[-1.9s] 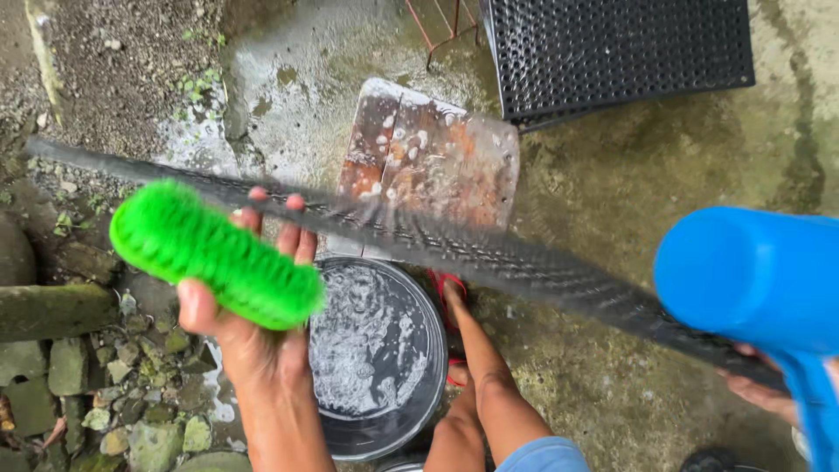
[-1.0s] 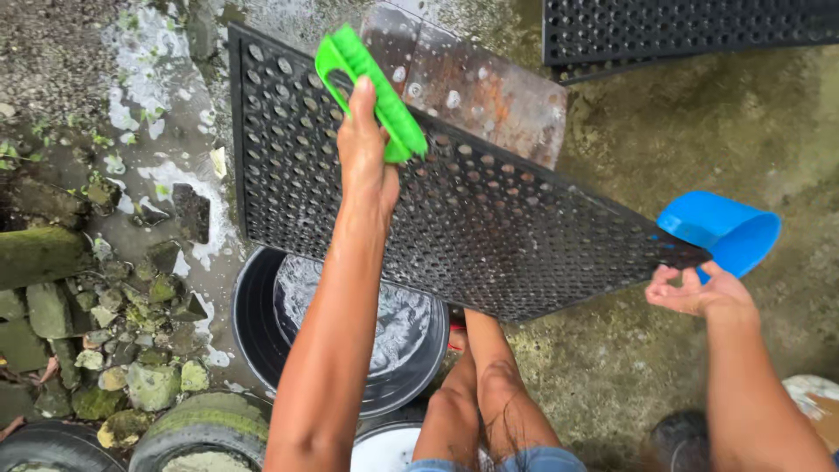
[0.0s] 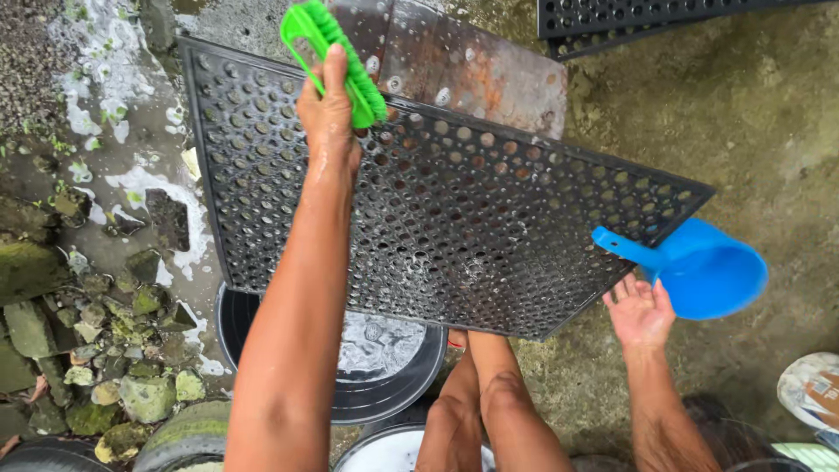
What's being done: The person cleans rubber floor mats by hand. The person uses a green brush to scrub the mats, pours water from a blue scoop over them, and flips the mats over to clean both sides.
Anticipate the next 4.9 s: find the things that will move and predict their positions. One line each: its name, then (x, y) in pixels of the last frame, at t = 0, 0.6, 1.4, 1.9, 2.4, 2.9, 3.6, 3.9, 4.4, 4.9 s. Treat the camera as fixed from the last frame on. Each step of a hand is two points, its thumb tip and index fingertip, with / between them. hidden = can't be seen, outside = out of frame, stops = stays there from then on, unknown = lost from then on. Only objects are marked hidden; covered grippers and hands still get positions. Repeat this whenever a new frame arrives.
green scrub brush: (336, 63) (371, 50) (255, 388) (379, 379) (360, 220) (367, 191) (346, 186) (297, 238) (293, 304) (257, 293)
blue plastic water scoop: (701, 271) (771, 227) (427, 370) (321, 348) (390, 313) (379, 293) (337, 329) (341, 302) (267, 369) (274, 370)
black perforated rubber mat: (433, 210) (470, 188) (458, 163) stops
left hand: (335, 49)/(348, 57) (340, 20)/(352, 23) (255, 383)/(262, 373) (387, 386)/(363, 379) (402, 357)/(388, 363) (419, 316)/(414, 319) (386, 325)/(380, 337) (377, 318)/(384, 320) (328, 405)/(338, 411) (337, 410)/(348, 416)
right hand: (662, 280)/(645, 285) (759, 242)/(728, 209) (466, 349)/(476, 356) (376, 362)/(382, 366) (349, 214)/(366, 211) (364, 203)/(370, 180) (363, 210)/(352, 184) (308, 248)/(284, 229) (316, 311)/(269, 304) (283, 299)/(244, 287)

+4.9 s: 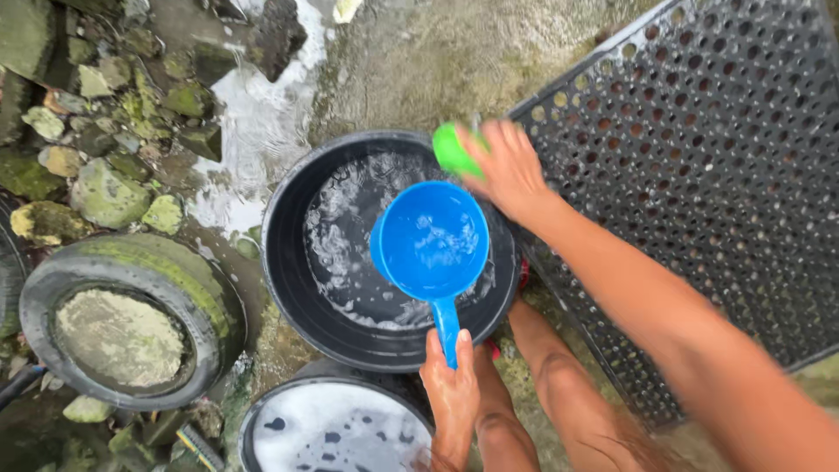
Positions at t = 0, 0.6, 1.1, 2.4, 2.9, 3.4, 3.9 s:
green scrub brush: (459, 151) (628, 87) (625, 87) (618, 162) (519, 219) (557, 275) (584, 313)
blue plastic water scoop: (431, 241) (455, 229) (475, 196) (462, 207) (455, 224) (464, 238) (477, 247)
left hand: (463, 333)/(459, 345) (481, 326)/(473, 334) (497, 301)/(485, 312) (472, 316)/(459, 320) (464, 328)/(452, 327) (467, 340)/(455, 342) (472, 342)/(461, 345)
right hand: (468, 179)/(463, 134) (591, 109)/(613, 73) (589, 119)/(632, 86) (587, 195)/(638, 166) (522, 253)/(526, 199) (556, 295)/(555, 256) (586, 338)/(574, 292)

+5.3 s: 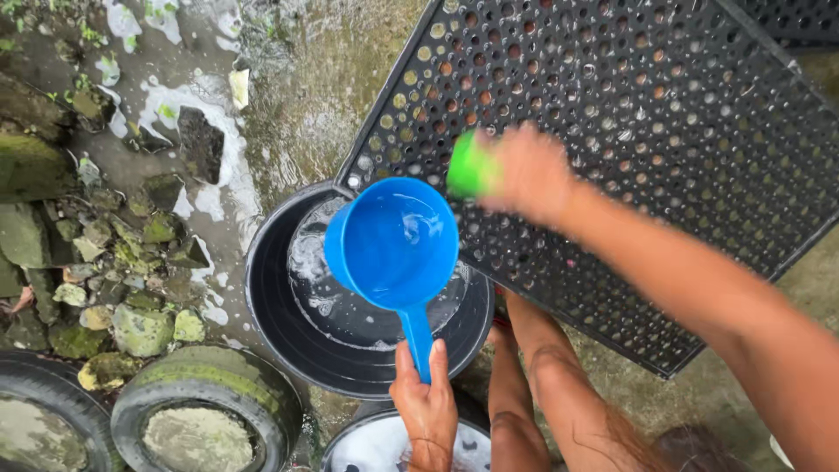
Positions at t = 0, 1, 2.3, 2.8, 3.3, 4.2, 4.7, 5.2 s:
green scrub brush: (472, 165) hidden (506, 154) (433, 189) (727, 281) (517, 201) (523, 224) (499, 201)
blue plastic water scoop: (395, 244) (485, 207) (351, 305) (378, 285) (438, 265) (486, 268) (468, 258) (447, 257)
black perforated rubber mat: (590, 144) (590, 144) (590, 144) (590, 144) (589, 155) (586, 125) stops
left hand: (437, 341)/(429, 350) (479, 325)/(467, 294) (379, 327)/(367, 332) (410, 301)/(401, 305) (448, 327)/(450, 330) (496, 366)/(485, 361) (479, 357)/(472, 356) (458, 354)/(455, 355)
right hand: (491, 209)/(490, 139) (487, 181)/(492, 126) (505, 200)/(531, 147) (445, 219)/(445, 172) (713, 264)/(717, 256) (518, 217)/(531, 184) (520, 255)/(536, 196) (497, 226)/(521, 184)

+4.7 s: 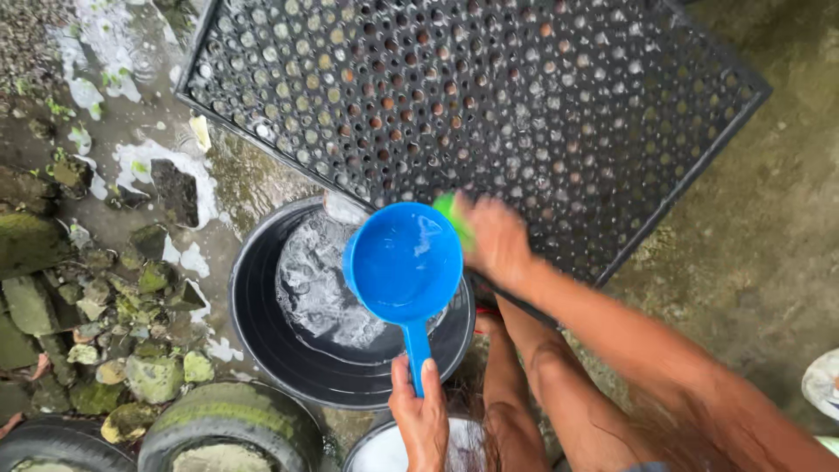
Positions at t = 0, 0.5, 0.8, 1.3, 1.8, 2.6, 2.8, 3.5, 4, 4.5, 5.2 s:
green scrub brush: (455, 219) (435, 201) (529, 287) (530, 288) (535, 274) (542, 249) (572, 188) (570, 220) (569, 242) (557, 247) (559, 27)
blue plastic water scoop: (405, 264) (384, 266) (393, 274) (430, 286) (461, 292) (472, 261) (475, 266) (526, 243) (520, 214) (545, 184) (548, 117)
left hand: (430, 362)/(426, 362) (409, 362)/(409, 364) (413, 370)/(412, 374) (442, 382)/(438, 386) (483, 397)/(469, 391) (482, 356)/(471, 352) (481, 365)/(472, 365) (526, 352)/(516, 348) (517, 314)/(503, 310) (536, 288)/(525, 286) (580, 243)/(563, 230)
right hand: (459, 251)/(462, 188) (439, 226)/(453, 179) (537, 307)/(510, 268) (540, 305)/(514, 270) (500, 271)/(492, 250) (542, 255)/(571, 203) (565, 220)/(594, 173) (534, 248)/(548, 226) (557, 263)/(584, 214) (562, 237)/(558, 193) (558, 54)/(584, 1)

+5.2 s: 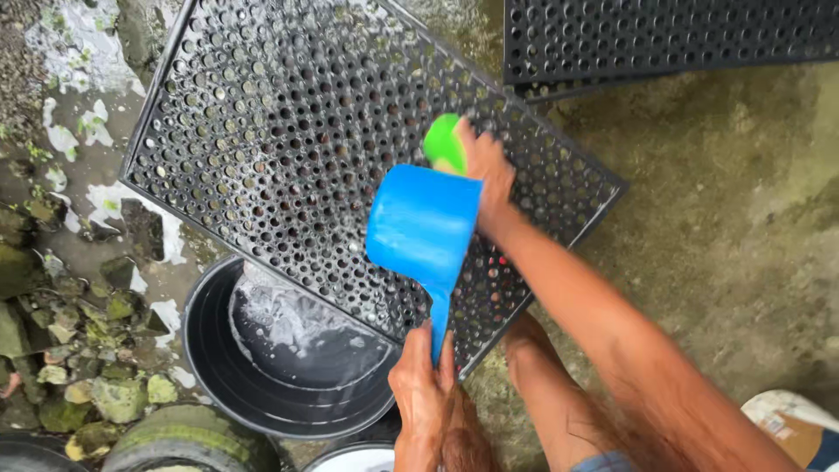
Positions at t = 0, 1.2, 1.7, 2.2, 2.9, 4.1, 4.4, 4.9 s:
green scrub brush: (446, 143) (323, 129) (304, 153) (286, 176) (427, 235) (578, 142) (573, 182) (486, 342)
blue plastic water scoop: (423, 227) (357, 353) (345, 398) (357, 305) (426, 296) (423, 271) (421, 274) (416, 268)
left hand: (447, 338)/(432, 327) (386, 361)/(385, 360) (381, 383)/(376, 396) (395, 332)/(401, 332) (479, 383)/(465, 378) (455, 363)/(453, 367) (454, 360)/(454, 364) (449, 356)/(448, 360)
right hand: (447, 164)/(465, 124) (321, 168)/(312, 122) (309, 209)/(291, 183) (304, 201)/(269, 162) (448, 257)/(435, 224) (572, 168)/(587, 134) (556, 195)/(591, 175) (502, 343)/(504, 299)

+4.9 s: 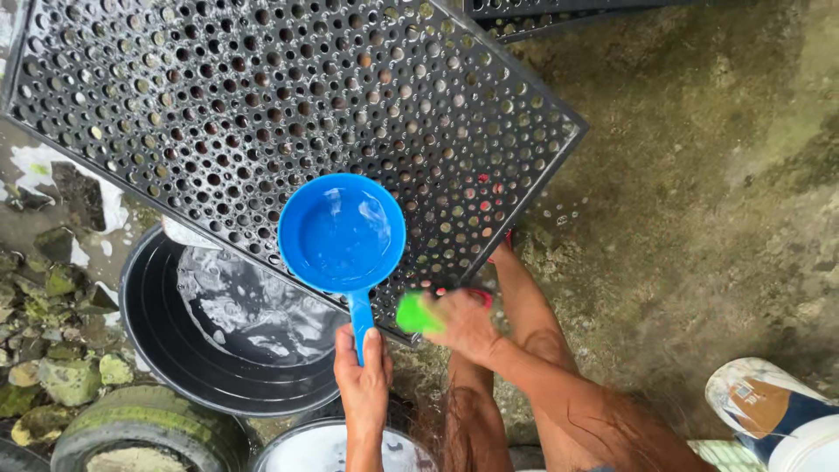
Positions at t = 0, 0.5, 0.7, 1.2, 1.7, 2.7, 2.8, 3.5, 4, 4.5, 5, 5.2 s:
green scrub brush: (421, 313) (418, 260) (448, 169) (391, 46) (504, 42) (442, 16) outside (353, 46) (323, 114) (302, 155) outside outside
blue plastic water scoop: (341, 233) (339, 219) (343, 223) (365, 184) (333, 135) (324, 132) (315, 124) (329, 126) (324, 206) (269, 228) (67, 175) (119, 187)
left hand: (373, 330)/(373, 335) (372, 319)/(374, 327) (375, 317)/(375, 323) (411, 285)/(397, 283) (377, 240)/(378, 247) (375, 226)/(375, 237) (369, 229)/(367, 237) (374, 231)/(377, 236) (382, 297)/(381, 297) (342, 306)/(339, 312) (209, 244)/(207, 258) (229, 259)/(236, 269)
right hand: (438, 314)/(443, 269) (443, 259)/(445, 222) (456, 208)/(476, 159) (385, 79)/(403, 21) (467, 61)/(509, 40) (408, 33)/outside outside (389, 64)/(337, 1) (343, 112)/(282, 66) (320, 171)/(275, 126) (209, 2)/outside (212, 41)/outside

